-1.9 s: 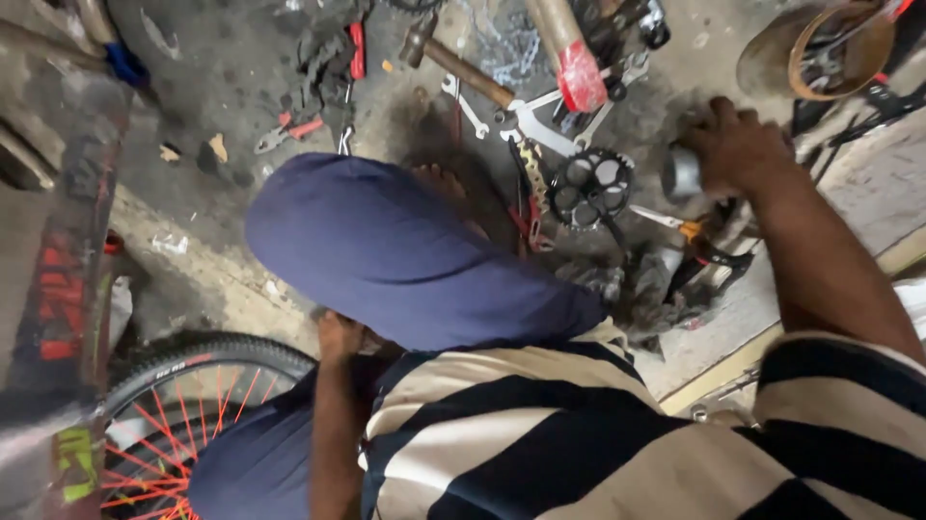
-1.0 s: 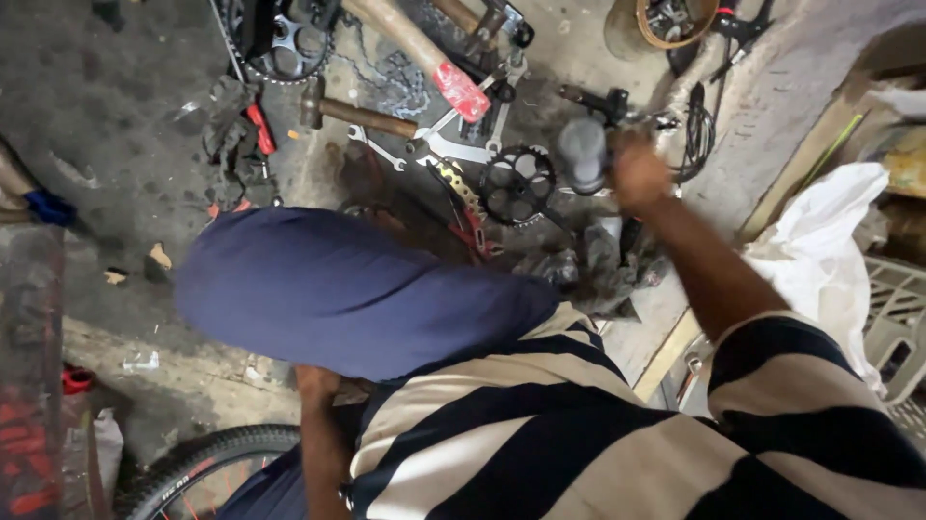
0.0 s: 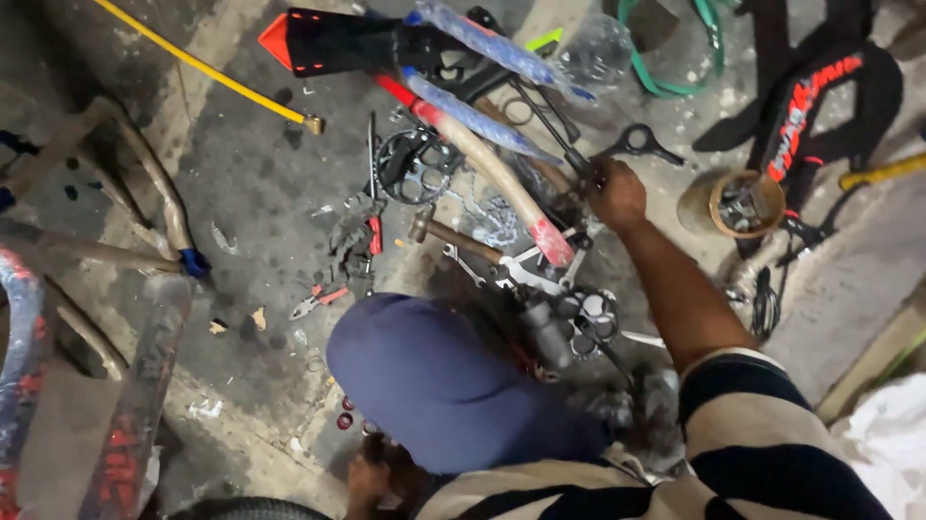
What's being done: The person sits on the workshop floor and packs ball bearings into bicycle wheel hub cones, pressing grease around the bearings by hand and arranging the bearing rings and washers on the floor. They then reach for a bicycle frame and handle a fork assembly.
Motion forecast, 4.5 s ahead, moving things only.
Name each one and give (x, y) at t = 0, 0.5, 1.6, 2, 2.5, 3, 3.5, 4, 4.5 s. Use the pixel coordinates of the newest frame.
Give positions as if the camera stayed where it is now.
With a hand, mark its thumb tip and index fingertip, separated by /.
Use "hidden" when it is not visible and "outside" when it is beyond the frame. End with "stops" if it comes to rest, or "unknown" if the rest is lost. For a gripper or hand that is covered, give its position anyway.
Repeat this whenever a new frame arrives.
crumpled clear plastic bag: (596, 55) (596, 55) (628, 170) (649, 225) stops
left hand: (394, 436)/(383, 422) (413, 439)/(398, 425) (404, 430)/(397, 407) (397, 421)/(390, 395) (399, 454)/(406, 427) (342, 459)/(361, 414) (403, 410)/(329, 388) outside/(261, 472) outside/(224, 426)
right hand: (584, 179)/(590, 157) (513, 161)/(526, 137) (639, 186)/(647, 186) (668, 233)/(679, 221) (541, 160)/(544, 134) (513, 159)/(514, 141) (521, 157)/(524, 145) (545, 172)/(546, 164) (547, 162)/(539, 150)

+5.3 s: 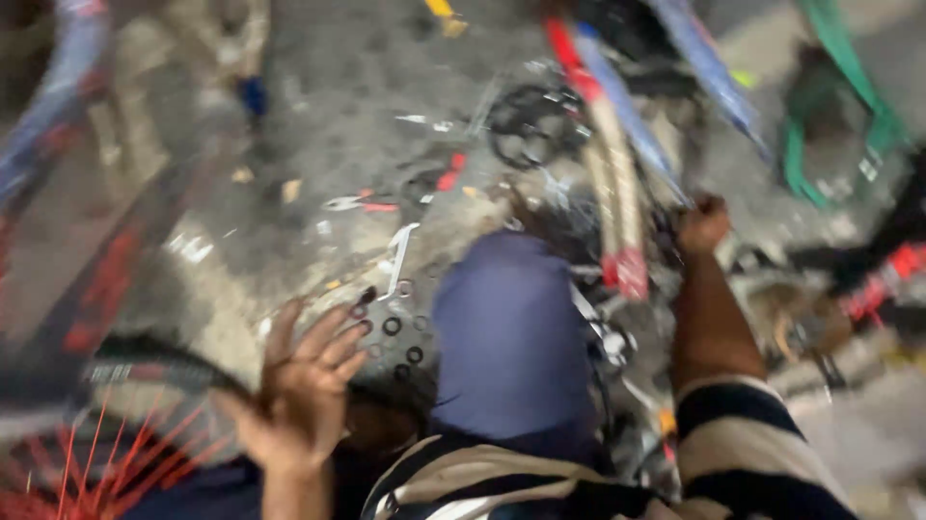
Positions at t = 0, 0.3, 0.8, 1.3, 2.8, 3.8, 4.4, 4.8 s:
small plastic ball bearing packet: hidden (705, 218) (543, 299) (304, 354) (303, 336) (315, 365) (331, 341) (333, 344)
left hand: (211, 392)/(301, 302) (207, 378)/(292, 305) (403, 411)/(405, 337) (299, 372)/(293, 354) (297, 337)/(291, 332) (305, 364)/(311, 349) (317, 359)/(318, 338) (314, 350)/(325, 333)
right hand: (692, 182)/(697, 170) (716, 221)/(726, 205) (573, 303)/(567, 266) (331, 364)/(313, 333) (751, 406)/(806, 423) (340, 365)/(323, 350) (363, 333)/(349, 320) (362, 339)/(357, 326)

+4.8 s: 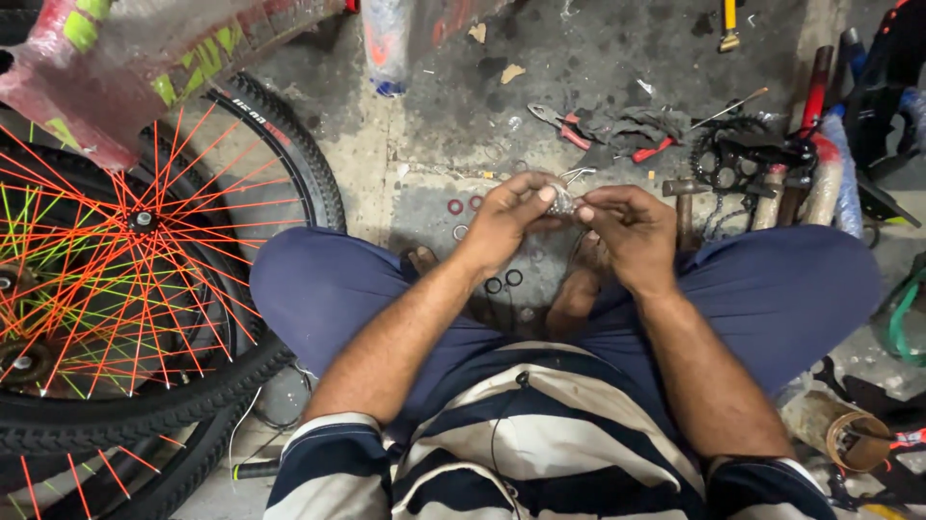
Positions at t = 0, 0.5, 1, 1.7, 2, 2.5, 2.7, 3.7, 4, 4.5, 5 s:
small plastic ball bearing packet: (560, 201) (560, 198) (541, 199) (534, 199) (527, 194) (551, 184) (546, 183) (546, 220) (544, 197) (556, 194) (551, 213)
left hand: (549, 192)/(561, 187) (548, 187)/(563, 182) (550, 204)/(552, 197) (544, 202)/(547, 197) (542, 197)/(541, 193) (539, 182)/(548, 178) (543, 180)/(550, 178) (559, 221)/(560, 225) (548, 191)/(557, 192) (556, 185)/(567, 194) (560, 220)/(561, 230)
right hand: (587, 212)/(592, 198) (585, 212)/(596, 189) (566, 210)/(573, 202) (560, 218)/(563, 209) (546, 204)/(556, 194) (599, 181)/(589, 166) (574, 193)/(571, 171) (750, 126)/(764, 118) (753, 161)/(783, 117) (580, 200)/(575, 179) (569, 223)/(571, 215)

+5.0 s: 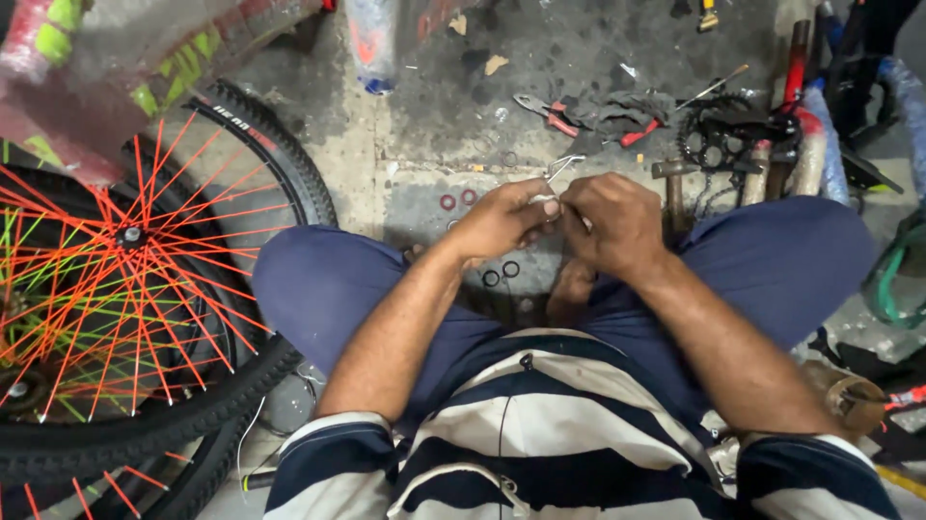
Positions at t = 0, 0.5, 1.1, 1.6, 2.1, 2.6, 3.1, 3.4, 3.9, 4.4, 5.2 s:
small plastic ball bearing packet: (547, 202) (551, 209) (575, 162) (598, 155) (602, 161) (576, 156) (599, 174) (609, 179) (592, 173) stops
left hand: (556, 208)/(557, 218) (560, 217)/(565, 222) (591, 161)/(593, 167) (604, 156)/(617, 155) (609, 163)/(622, 158) (583, 153)/(590, 144) (593, 184)/(603, 156) (588, 201)/(603, 161) (573, 189)/(576, 164) (576, 188)/(572, 170) (579, 201)/(583, 161)
right hand: (565, 211)/(567, 202) (661, 145)/(673, 146) (599, 156)/(581, 166) (601, 159)/(569, 145) (596, 159)/(563, 146) (585, 159)/(558, 149) (588, 160)/(554, 149) (602, 150)/(567, 141) (598, 157)/(560, 152) (595, 156)/(558, 153) (598, 157)/(570, 153)

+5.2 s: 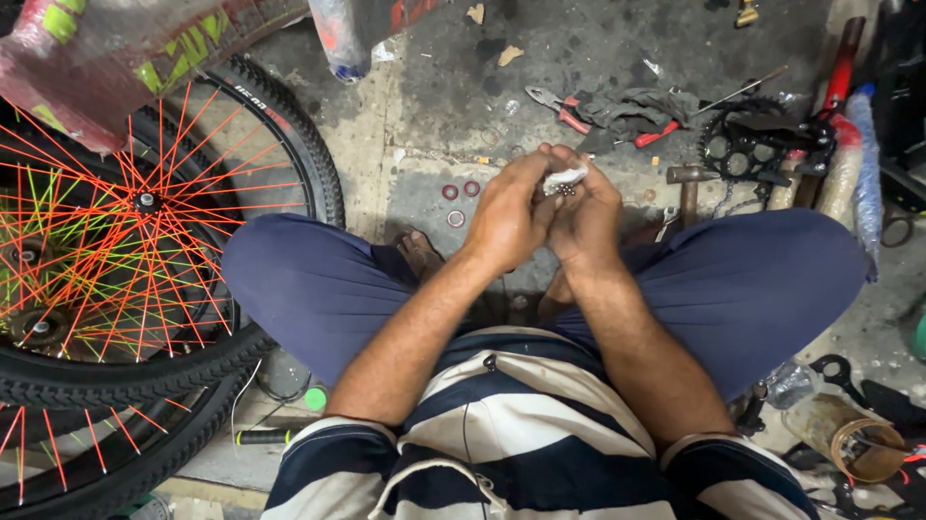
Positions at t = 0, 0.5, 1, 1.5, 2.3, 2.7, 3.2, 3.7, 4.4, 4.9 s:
small plastic ball bearing packet: (564, 178) (554, 165) (570, 176) (561, 186) (518, 150) (510, 153) hidden hidden hidden (343, 147)
bunch of steel ball bearings: (567, 191) (557, 181) hidden hidden (555, 183) (558, 186) (549, 201) (569, 193) (552, 200) (547, 212)
red greased bearing cup: (450, 191) (450, 191) (450, 191) (450, 191) (450, 191) (450, 191) (450, 191) (450, 191) (450, 191) (461, 173)
left hand: (554, 200)/(558, 159) (544, 182)/(554, 144) (551, 174)/(562, 157) (548, 166)/(551, 150) (518, 154)/(511, 134) (521, 157)/(516, 140) (460, 128)/(454, 111) (401, 156)/(409, 131) (402, 129)/(393, 124) (452, 184)/(448, 169)
right hand: (587, 156)/(558, 150) (584, 156)/(557, 139) (591, 155)/(555, 150) (586, 157)/(548, 151) (591, 154)/(555, 159) (589, 157)/(554, 164) (555, 190)/(544, 176) (549, 198)/(541, 188) (535, 205)/(527, 195) (537, 220)/(529, 211)

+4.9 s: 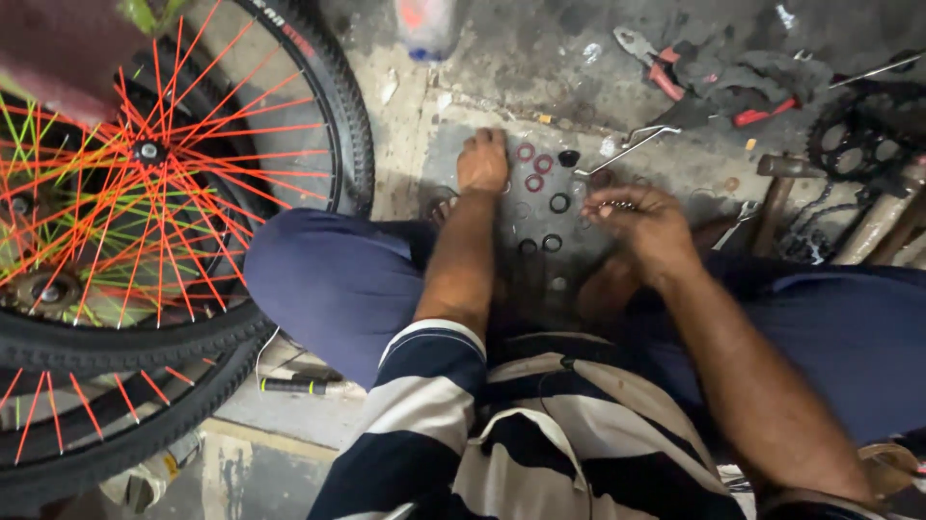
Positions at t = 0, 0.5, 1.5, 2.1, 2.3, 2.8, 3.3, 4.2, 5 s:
bunch of steel ball bearings: (618, 205) (630, 192) (640, 220) (644, 199) (648, 200) (657, 204) (649, 200) (646, 206) (657, 206)
red greased bearing cup: (520, 140) (543, 120) (596, 208) (597, 215) stops
left hand: (502, 143)/(499, 122) (561, 130)/(542, 102) (585, 215)/(596, 182) (589, 217)/(602, 184) (585, 216)/(599, 179) (587, 212)/(598, 184) (586, 215)/(602, 190) (584, 209)/(595, 192) (582, 210)/(594, 190)
right hand: (604, 213)/(596, 200) (600, 195)/(600, 185) (629, 202)/(621, 192) (609, 203)/(617, 196) (635, 201)/(627, 193) (618, 209)/(616, 196) (619, 205)/(624, 199) (610, 213)/(614, 202) (622, 210)/(616, 198)

